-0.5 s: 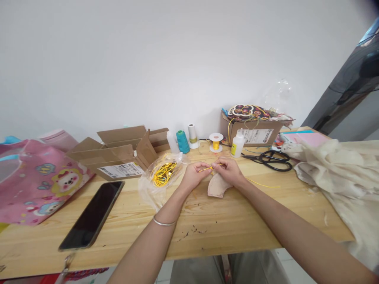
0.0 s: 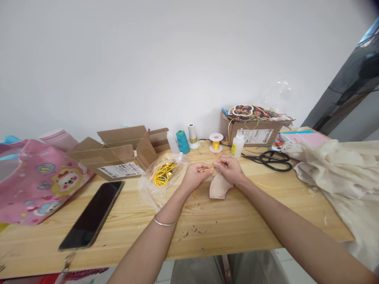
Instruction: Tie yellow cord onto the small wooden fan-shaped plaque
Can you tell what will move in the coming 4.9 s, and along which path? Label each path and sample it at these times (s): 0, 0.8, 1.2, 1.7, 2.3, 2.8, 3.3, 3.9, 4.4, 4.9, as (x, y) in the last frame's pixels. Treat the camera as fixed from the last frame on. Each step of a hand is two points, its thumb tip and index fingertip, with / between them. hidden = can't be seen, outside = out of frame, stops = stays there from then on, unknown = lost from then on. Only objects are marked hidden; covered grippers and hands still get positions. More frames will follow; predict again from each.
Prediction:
left hand: (215, 172)/(213, 170) (211, 168)/(210, 168) (211, 168)/(210, 168) (211, 169)/(212, 170) (210, 167)/(210, 169) (210, 168)/(209, 166) (210, 169)/(210, 167) (209, 168)/(208, 167) (209, 167)/(208, 162) (209, 167)/(207, 163)
right hand: (214, 163)/(215, 167) (220, 156)/(220, 166) (221, 165)/(210, 161) (213, 170)/(208, 164) (212, 168)/(211, 168) (212, 169)/(211, 168) (213, 170)/(213, 170) (212, 170)/(212, 170) (211, 168)/(210, 168) (224, 160)/(223, 163)

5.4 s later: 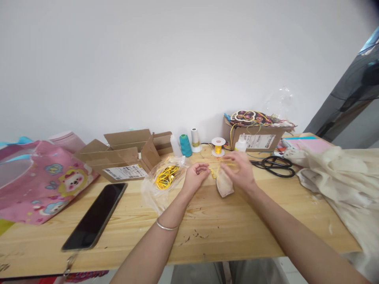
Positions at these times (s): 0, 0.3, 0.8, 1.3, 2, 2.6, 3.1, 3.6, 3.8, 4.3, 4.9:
wooden fan-shaped plaque: (224, 183) (224, 186) (224, 187) (225, 187) (224, 184) (225, 183) (224, 181) (225, 186) (226, 186) (224, 185) (215, 190)
left hand: (211, 171)/(208, 166) (211, 171)/(209, 166) (211, 171)/(210, 166) (214, 174)/(211, 171) stops
right hand: (224, 164)/(224, 159) (214, 170)/(213, 161) (214, 172)/(213, 174) (215, 172)/(213, 174) (219, 165)/(218, 167) (231, 157)/(233, 165) (229, 157)/(229, 158) (216, 170)/(213, 174) (216, 169)/(213, 172) stops

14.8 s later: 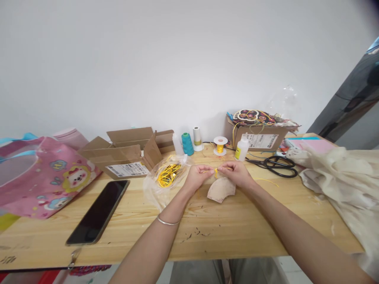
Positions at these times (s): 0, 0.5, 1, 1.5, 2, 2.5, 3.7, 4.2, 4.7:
wooden fan-shaped plaque: (221, 189) (222, 191) (220, 187) (221, 189) (223, 190) (224, 190) (226, 195) stops
length of yellow cord: (216, 171) (217, 172) (216, 171) (215, 171) (215, 170) (215, 170) (223, 175) stops
left hand: (215, 172)/(214, 170) (217, 174)/(216, 172) (215, 171)/(213, 170) (216, 171)/(215, 171) (214, 171)/(214, 171) (214, 172)/(214, 172) (121, 198)/(99, 191) unknown
right hand: (218, 168)/(219, 171) (219, 168)/(218, 170) (225, 163)/(220, 169) (217, 172)/(212, 166) (217, 172)/(212, 167) (217, 171)/(213, 168) (217, 175)/(216, 177) stops

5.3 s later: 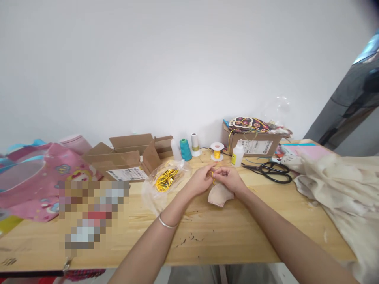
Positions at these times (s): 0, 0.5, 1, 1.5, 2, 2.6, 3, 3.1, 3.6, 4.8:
left hand: (211, 176)/(218, 164) (208, 176)/(214, 177) (208, 177)/(212, 178) (210, 175)/(214, 176) (213, 176)/(214, 176) (211, 177)/(211, 177) (212, 175)/(211, 176) (211, 174)/(210, 175) (211, 174)/(211, 177) (213, 174)/(212, 174)
right hand: (213, 174)/(213, 175) (224, 162)/(222, 162) (215, 174)/(214, 176) (217, 169)/(216, 173) (219, 170)/(218, 174) (215, 173)/(216, 177) (217, 170)/(216, 174) (219, 170)/(215, 173) (213, 176)/(209, 173) (215, 175)/(215, 175)

